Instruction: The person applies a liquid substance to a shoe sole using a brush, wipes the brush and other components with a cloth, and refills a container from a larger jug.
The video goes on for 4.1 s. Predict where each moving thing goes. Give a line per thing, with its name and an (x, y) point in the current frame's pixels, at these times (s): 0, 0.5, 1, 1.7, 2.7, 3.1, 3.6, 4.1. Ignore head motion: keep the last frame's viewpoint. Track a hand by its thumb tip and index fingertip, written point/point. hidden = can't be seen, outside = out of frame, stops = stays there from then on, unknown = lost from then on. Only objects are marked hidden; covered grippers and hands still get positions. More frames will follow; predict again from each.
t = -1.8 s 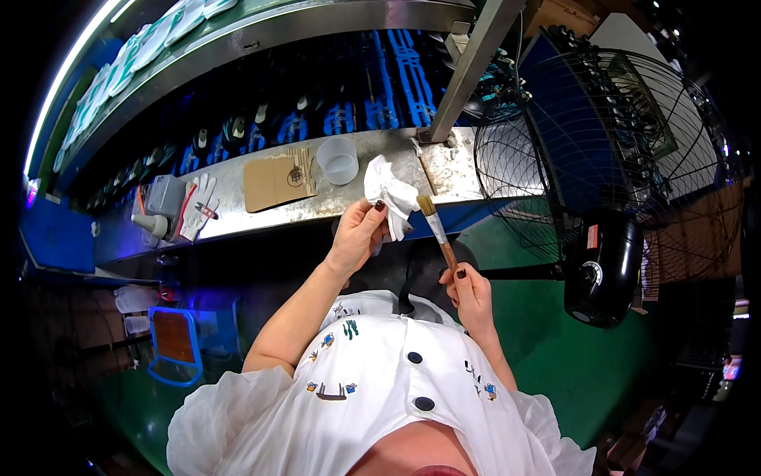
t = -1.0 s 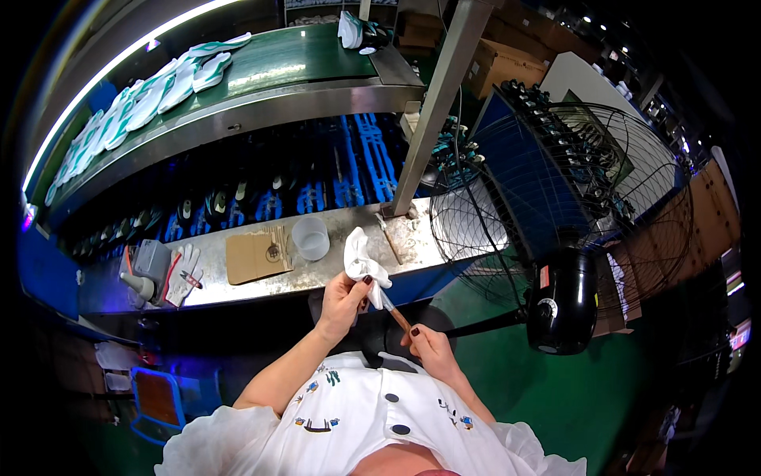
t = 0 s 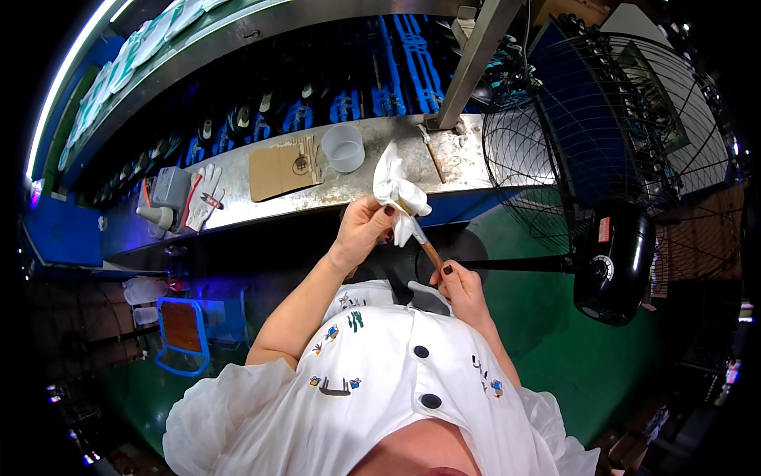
wooden-handled paintbrush: (428, 249) (472, 253) (487, 236) (346, 214) (320, 340) (345, 337) (347, 345) (348, 345)
white cloth: (398, 193) (423, 161) (463, 148) stops
translucent white plastic jug: hidden hidden hidden hidden (343, 230) (352, 231) (350, 247) (347, 245)
left hand: (384, 203)/(397, 204) (432, 177)/(425, 176) (400, 238)/(403, 230) (359, 247)/(367, 231) (335, 338)/(341, 338) (354, 335)/(359, 335) (357, 341)/(362, 342) (357, 343)/(362, 344)
right hand: (446, 267)/(437, 283) (486, 275)/(463, 280) (488, 266)/(474, 257) (380, 248)/(372, 239) (402, 268)/(403, 266) (367, 231)/(377, 223) (366, 238)/(369, 235) (369, 246)/(373, 242)

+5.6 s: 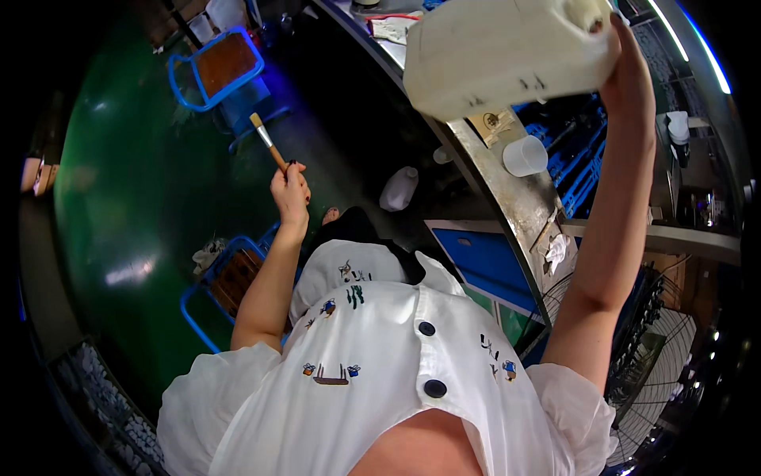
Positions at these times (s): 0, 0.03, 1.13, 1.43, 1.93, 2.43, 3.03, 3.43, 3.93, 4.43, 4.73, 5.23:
wooden-handled paintbrush: (274, 151) (275, 150) (269, 186) (275, 191) (333, 163) (385, 150) (425, 103) (444, 113) (443, 120) (434, 121) (420, 116) (404, 74)
translucent white plastic jug: (505, 54) (513, 48) (363, 111) (372, 184) (399, 199) (409, 162) (430, 139) (444, 155) (439, 147) (364, 128) (362, 125) (403, 99)
small translucent jug cap: (585, 13) (591, 9) (346, 60) (367, 158) (395, 176) (418, 142) (460, 116) hidden hidden hidden hidden (443, 86)
left hand: (296, 161)/(302, 169) (296, 162)/(302, 170) (285, 198)/(291, 206) (288, 202)/(294, 206) (340, 178)/(344, 183) (386, 174)/(385, 169) (418, 127)/(419, 122) (431, 134)/(430, 136) (428, 139)/(421, 145) (414, 138)/(409, 134) (405, 131)/(401, 126) (395, 90)/(389, 106)
right hand: (621, 30)/(597, 20) (630, 26)/(602, 10) (377, 115)/(388, 113) (379, 204)/(389, 202) (402, 227)/(409, 223) (386, 199)/(390, 193) (447, 122)/(476, 121) (469, 123)/(487, 134) (457, 125)/(480, 138) (446, 126)/(457, 130) (442, 115)/(454, 114) (470, 113)/(467, 99)

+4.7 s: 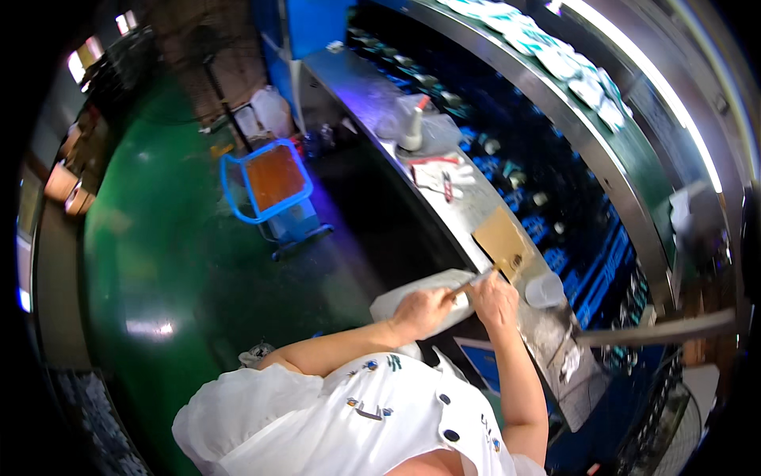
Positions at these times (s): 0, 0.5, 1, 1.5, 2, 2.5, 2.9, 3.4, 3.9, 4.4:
wooden-handled paintbrush: (464, 288) (455, 261) (463, 264) (462, 274) (458, 283) (459, 264) (519, 241) (576, 247) (579, 262) (578, 273)
translucent white plastic jug: (422, 303) (452, 296) (452, 298) (441, 293) (428, 293) (448, 303) (485, 279) (525, 266) (528, 259) (534, 258)
small translucent jug cap: hidden (484, 275) (487, 279) (484, 284) (474, 292) (515, 304) (543, 335) stops
left hand: (453, 302)/(449, 295) (449, 280)/(443, 286) (452, 280)/(445, 283) (447, 293)/(442, 289) (439, 301)/(435, 294) (448, 282)/(442, 286) (500, 255)/(496, 253) (563, 248)/(556, 244) (570, 256)/(563, 251) (573, 267)/(567, 262)
right hand: (479, 279)/(489, 275) (502, 285)/(501, 274) (479, 295)/(489, 265) (480, 298)/(488, 275) (471, 303)/(480, 283) (506, 303)/(521, 298) (540, 335)/(550, 332) (533, 336)/(549, 337) stops

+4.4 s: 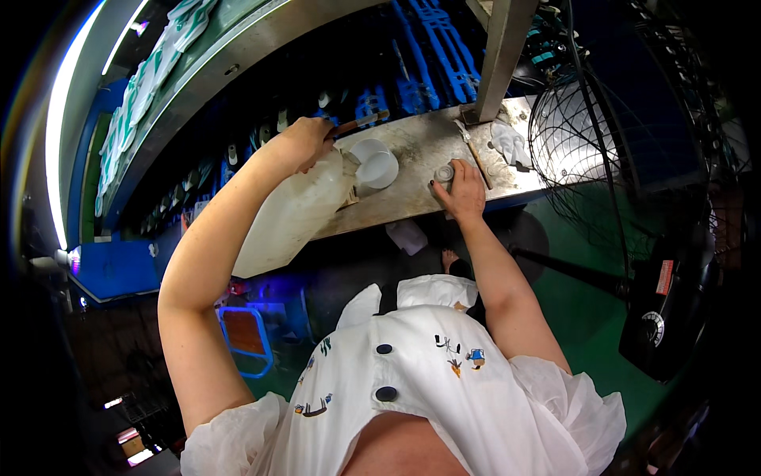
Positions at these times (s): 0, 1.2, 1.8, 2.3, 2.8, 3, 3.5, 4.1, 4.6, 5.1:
wooden-handled paintbrush: (352, 125) (358, 123) (352, 120) (356, 123) (357, 123) (356, 121) (354, 120) (356, 120) (354, 114) (284, 120)
left hand: (331, 142)/(329, 141) (332, 134)/(328, 137) (328, 131)/(323, 135) (332, 131)/(329, 136) (332, 133)/(329, 136) (333, 131)/(328, 134) (331, 131)/(326, 134) (332, 130)/(330, 130) (330, 127)/(328, 129) (272, 152)/(276, 153)

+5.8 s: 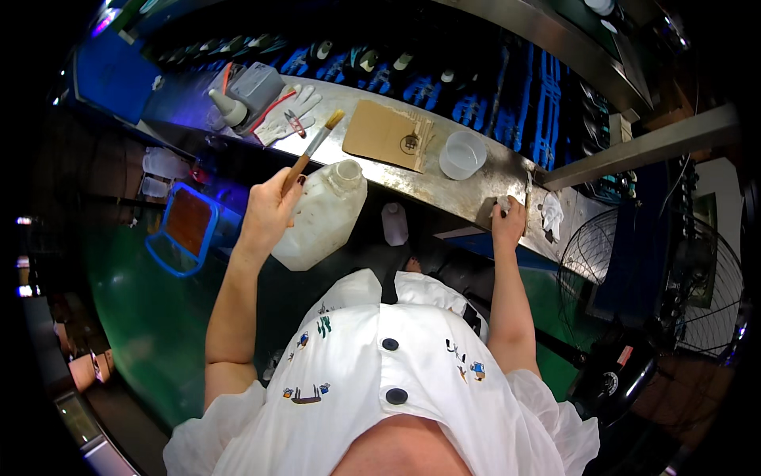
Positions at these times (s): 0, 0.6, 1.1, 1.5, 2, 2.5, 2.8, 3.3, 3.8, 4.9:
wooden-handled paintbrush: (307, 155) (311, 186) (322, 201) (317, 206) (318, 214) (317, 226) (282, 215) (270, 217) (297, 242) (348, 280)
translucent white plastic jug: (321, 215) (276, 247) (267, 267) (270, 274) (264, 277) (277, 279) (291, 262) (252, 232) (326, 237) (411, 198)
small translucent jug cap: (503, 205) (367, 189) (358, 205) (357, 217) hidden hidden hidden (300, 186) (369, 208) (431, 174)
left hand: (301, 182)/(300, 186) (307, 216)/(297, 222) (313, 227)/(304, 231) (314, 237)/(309, 244) (320, 244)/(315, 245) (319, 255)/(317, 256) (291, 240)/(293, 245) (285, 231)/(297, 225) (308, 256)/(319, 252) (359, 284)/(364, 289)
right hand: (496, 206)/(508, 196) (369, 206)/(373, 174) (359, 219)/(361, 192) (357, 228)/(358, 204) (347, 186)/(350, 179) (345, 200)/(348, 190) (318, 178)/(325, 177) (326, 238)/(322, 232) (374, 267)/(388, 256) (431, 202)/(439, 196)

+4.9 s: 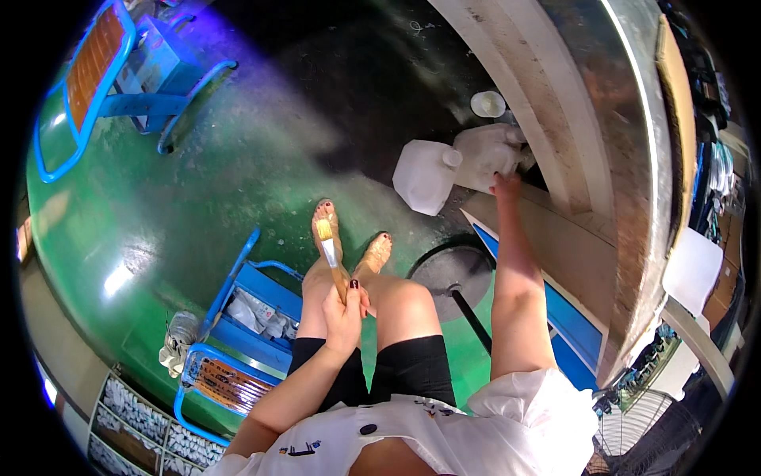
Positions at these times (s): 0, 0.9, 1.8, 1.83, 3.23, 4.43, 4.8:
wooden-handled paintbrush: (334, 264) (342, 254) (382, 289) (432, 332) (703, 344) (681, 281) (684, 299)
translucent white plastic jug: (426, 176) (429, 155) (603, 119) (603, 119) hidden hidden hidden
left hand: (354, 283)/(359, 293) (362, 271)/(365, 281) (359, 378)/(394, 374) (395, 426)/(436, 410) (543, 444)/(542, 420) (545, 424)/(541, 401) (539, 418)/(537, 396)
right hand: (495, 171)/(505, 169) (446, 161)/(447, 162) (420, 344)/(418, 322) (432, 354)/(428, 331) (693, 380)/(695, 367) (680, 304)/(679, 299) (676, 332)/(679, 323)

